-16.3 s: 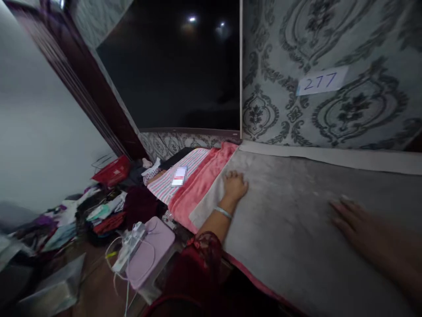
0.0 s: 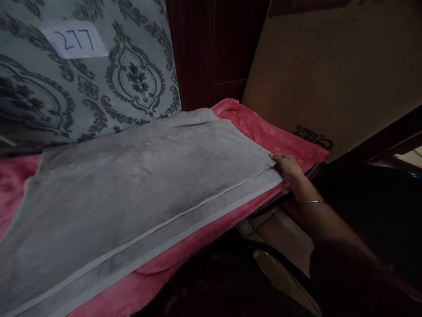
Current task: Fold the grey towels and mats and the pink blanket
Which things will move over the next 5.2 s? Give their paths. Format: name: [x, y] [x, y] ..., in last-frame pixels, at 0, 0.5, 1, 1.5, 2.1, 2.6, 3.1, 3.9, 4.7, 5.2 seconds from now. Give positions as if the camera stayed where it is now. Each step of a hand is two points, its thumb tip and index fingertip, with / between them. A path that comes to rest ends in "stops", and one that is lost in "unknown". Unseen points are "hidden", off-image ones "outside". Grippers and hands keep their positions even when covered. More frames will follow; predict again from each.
grey towel with pale edging: [142, 187] [169, 176] [172, 173] [160, 186] [162, 186] [161, 185] [161, 184] [146, 187] [150, 186] [156, 182]
right hand: [265, 153]/[271, 160] [264, 162]/[267, 164] [262, 162]/[267, 163] [175, 224]/[173, 224] [173, 220]/[173, 224] [175, 222]/[176, 225] [184, 217]/[180, 219] [203, 202]/[197, 201] [238, 181]/[232, 179] [241, 180]/[235, 181]

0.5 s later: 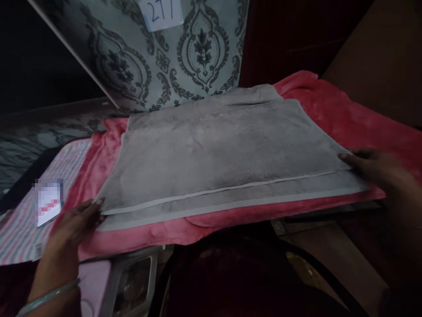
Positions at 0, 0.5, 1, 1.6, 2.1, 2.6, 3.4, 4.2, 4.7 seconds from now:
grey towel with pale edging: [214, 150] [217, 148] [213, 153] [214, 154] [214, 153] [214, 153] [201, 152] [204, 151] [210, 149]
right hand: [339, 156]/[343, 160] [335, 156]/[342, 160] [221, 191]/[218, 190] [217, 188]/[216, 191] [219, 190]/[218, 193] [226, 189]/[222, 190] [249, 181]/[243, 178] [296, 170]/[287, 166] [300, 170]/[291, 169]

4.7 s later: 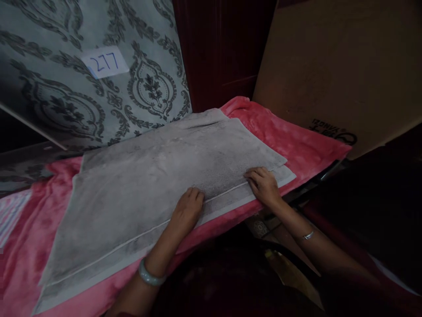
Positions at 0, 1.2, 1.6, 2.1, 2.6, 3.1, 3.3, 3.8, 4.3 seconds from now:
grey towel with pale edging: [168, 178] [174, 180] [174, 180] [167, 184] [157, 187] [154, 188] [161, 187] [174, 180] [182, 178]
left hand: [197, 200]/[203, 202] [141, 219]/[139, 201] [83, 250]/[81, 238] [51, 265]/[55, 268] [50, 267]/[46, 282] [46, 274]/[38, 289] [43, 273]/[35, 288] [61, 233]/[62, 239] [79, 181]/[79, 187]
right hand: [248, 177]/[243, 178] [251, 178]/[248, 162] [204, 183]/[195, 170] [139, 246]/[135, 244] [137, 242]/[137, 247] [133, 251]/[137, 253] [133, 235]/[132, 234] [144, 246]/[131, 232] [126, 247]/[101, 238]

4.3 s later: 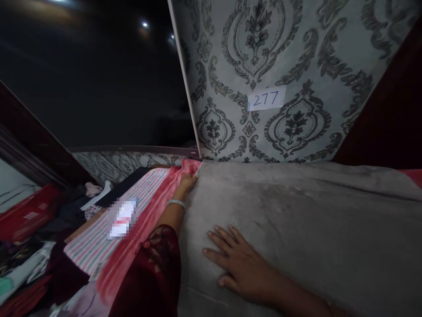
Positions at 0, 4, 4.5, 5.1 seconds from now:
grey towel with pale edging: [300, 242] [293, 226] stops
right hand: [219, 287]/[203, 251] [415, 214]/outside outside outside

